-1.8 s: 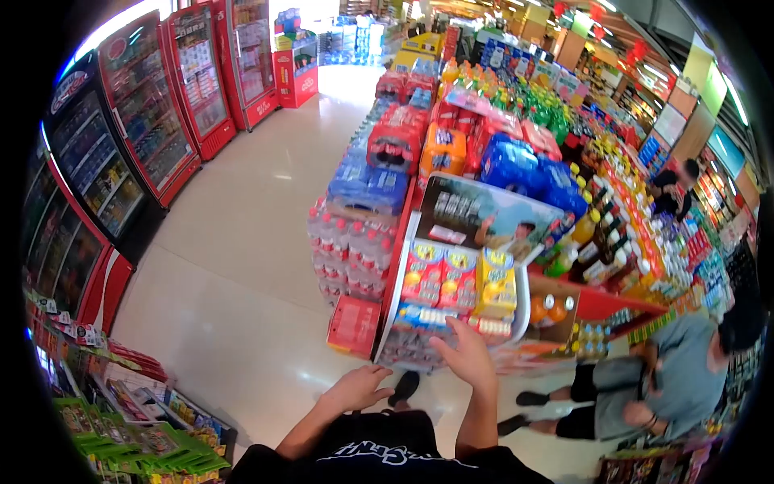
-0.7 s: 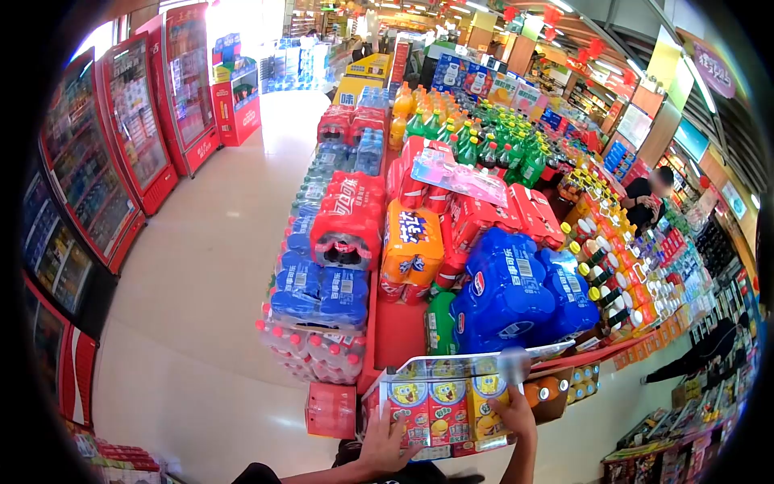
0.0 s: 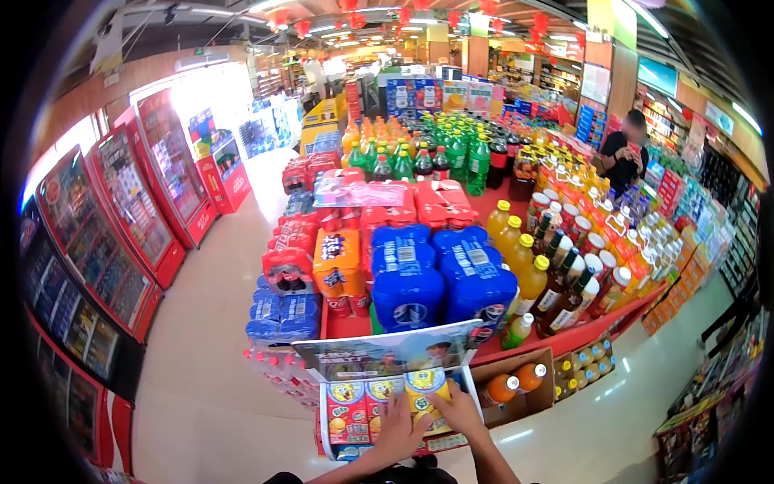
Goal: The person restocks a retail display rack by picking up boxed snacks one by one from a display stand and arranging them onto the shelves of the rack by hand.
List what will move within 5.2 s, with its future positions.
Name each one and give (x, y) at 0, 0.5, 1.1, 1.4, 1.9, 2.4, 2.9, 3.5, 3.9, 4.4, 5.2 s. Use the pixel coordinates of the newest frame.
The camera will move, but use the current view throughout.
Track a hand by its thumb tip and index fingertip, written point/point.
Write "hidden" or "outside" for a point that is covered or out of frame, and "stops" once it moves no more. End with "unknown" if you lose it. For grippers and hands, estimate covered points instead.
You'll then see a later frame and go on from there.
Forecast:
yellow snack box: (428, 397) (440, 418) outside outside hidden hidden hidden hidden hidden hidden hidden
left hand: (429, 417)/(401, 392) (435, 444)/(414, 410) outside outside unknown
right hand: (428, 396)/(439, 387) (442, 424)/(454, 403) outside outside unknown

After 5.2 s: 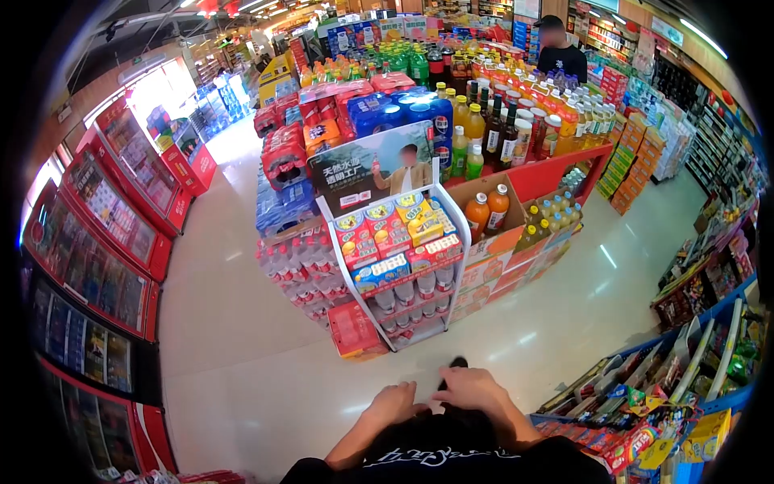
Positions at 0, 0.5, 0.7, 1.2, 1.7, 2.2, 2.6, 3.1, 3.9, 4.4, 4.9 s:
yellow snack box: (418, 218) (418, 218) (416, 217) (426, 221) (488, 293) (584, 455) outside hidden (695, 453) stops
left hand: (424, 410)/(411, 386) (442, 274)/(415, 254) (437, 251)/(418, 240) (425, 259)/(416, 249) (465, 311)/(462, 310) (555, 468)/(575, 445) (634, 483)/(661, 464) (678, 466)/(697, 446) (678, 462)/(688, 444) (681, 460)/(693, 444) (632, 471)/(649, 443)
right hand: (435, 398)/(446, 377) (435, 238)/(447, 218) (429, 223)/(441, 213) (436, 236)/(446, 230) (480, 325)/(498, 319) (570, 482)/outside outside unknown

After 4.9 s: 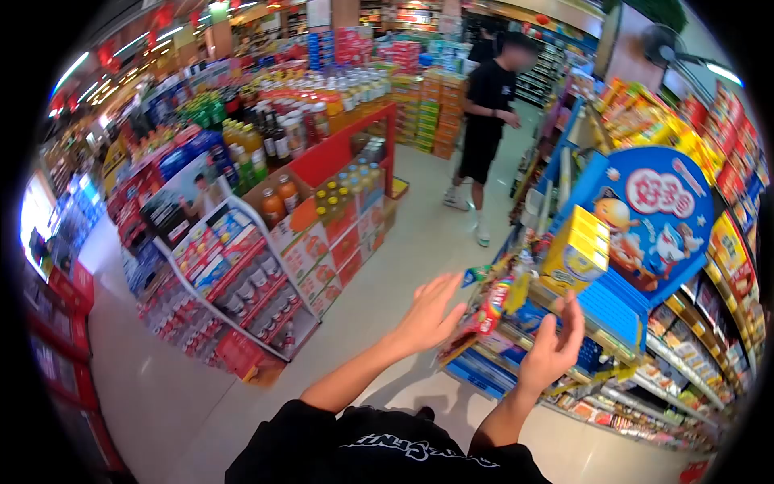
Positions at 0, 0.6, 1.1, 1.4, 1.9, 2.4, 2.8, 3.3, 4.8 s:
red snack box: (206, 244) (206, 244) (206, 244) (206, 244) (206, 242) (208, 237) (213, 256) (306, 338) (638, 277)
left hand: (462, 309)/(457, 275) (278, 390)/(269, 383) (244, 348)/(238, 340) (204, 277)/(197, 269) (202, 262)/(195, 249) (200, 260)/(196, 250) (193, 271)/(187, 256) (284, 354)/(280, 324) (629, 321)/(612, 273)
right hand: (547, 316)/(573, 296) (275, 366)/(277, 341) (235, 322)/(238, 304) (214, 257)/(217, 241) (209, 242)/(216, 235) (210, 245)/(217, 238) (206, 281)/(214, 273) (297, 358)/(317, 358) (635, 301)/(645, 281)

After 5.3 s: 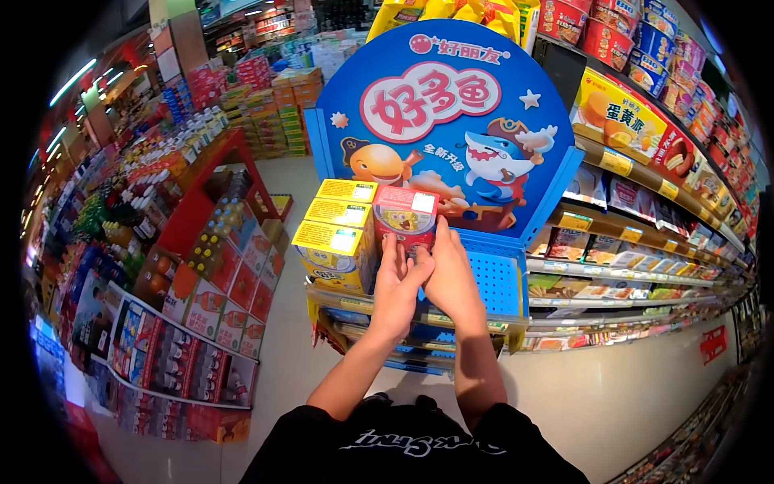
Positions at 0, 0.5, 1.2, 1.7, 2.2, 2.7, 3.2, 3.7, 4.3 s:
red snack box: (123, 361) (123, 361) (123, 361) (123, 361) (123, 361) (121, 361) (124, 353) (157, 348) (265, 441)
left hand: (430, 261)/(394, 231) (439, 278)/(401, 249) (224, 439)/(205, 424) (210, 451)/(202, 440) (137, 391)/(128, 389) (117, 366)/(113, 369) (115, 365)/(115, 363) (143, 373)/(137, 353) (247, 458)/(238, 429)
right hand: (422, 251)/(440, 216) (421, 263)/(438, 226) (265, 438)/(244, 399) (195, 434)/(186, 416) (139, 387)/(128, 368) (124, 363)/(119, 346) (120, 354)/(121, 346) (158, 373)/(161, 365) (260, 460)/(281, 456)

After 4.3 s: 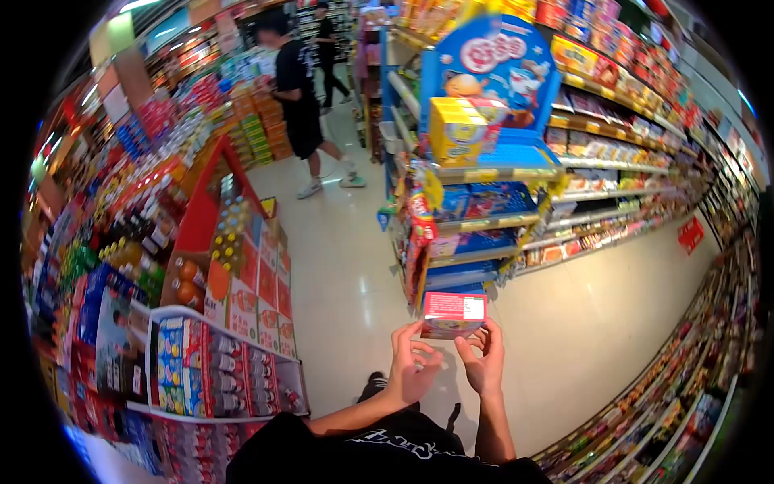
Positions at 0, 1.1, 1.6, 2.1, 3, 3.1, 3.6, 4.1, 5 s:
red snack box: (453, 315) (516, 140) (491, 122) stops
left hand: (437, 356)/(420, 322) (525, 171)/(488, 142) (510, 145)/(482, 137) (526, 163)/(500, 151) (391, 369)/(366, 366) (366, 373)/(342, 370) (270, 366)/(259, 381) (198, 359)/(185, 366) (173, 346)/(155, 341)
right hand: (457, 340)/(476, 317) (522, 155)/(527, 138) (506, 143)/(508, 135) (519, 135)/(518, 118) (389, 378)/(364, 376) (362, 379)/(339, 377) (218, 336)/(205, 327) (189, 343)/(173, 338) (175, 331)/(164, 321)

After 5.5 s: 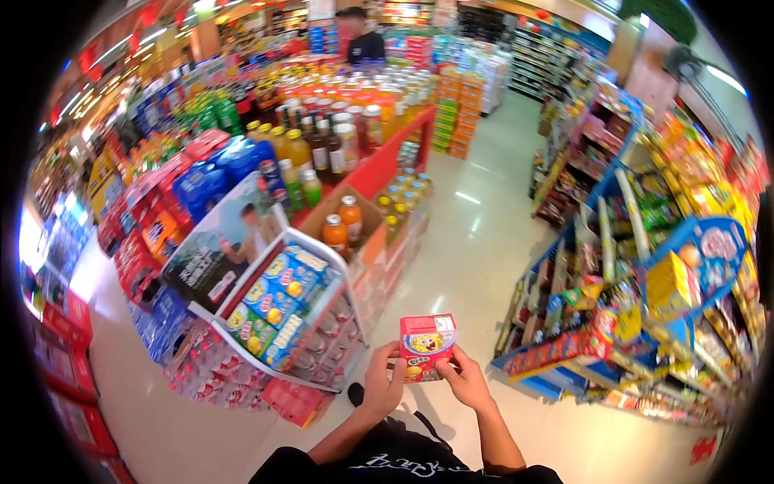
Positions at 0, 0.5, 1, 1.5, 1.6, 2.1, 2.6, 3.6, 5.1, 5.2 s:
red snack box: (427, 347) (615, 433) (688, 382) (707, 327) (707, 321) (717, 310) (714, 317) hidden hidden hidden
left hand: (405, 361)/(398, 343) (574, 440)/(584, 418) (654, 399)/(667, 376) (683, 351)/(689, 329) (682, 345)/(688, 322) (676, 337)/(679, 318) (661, 363)/(663, 350) unknown
right hand: (436, 363)/(439, 340) (588, 438)/(601, 425) (662, 402)/(675, 390) (690, 351)/(694, 342) (691, 342)/(694, 334) (688, 326)/(695, 309) (687, 325)/(692, 305) outside/(550, 468) (299, 349)/(281, 329) (295, 346)/(276, 328)

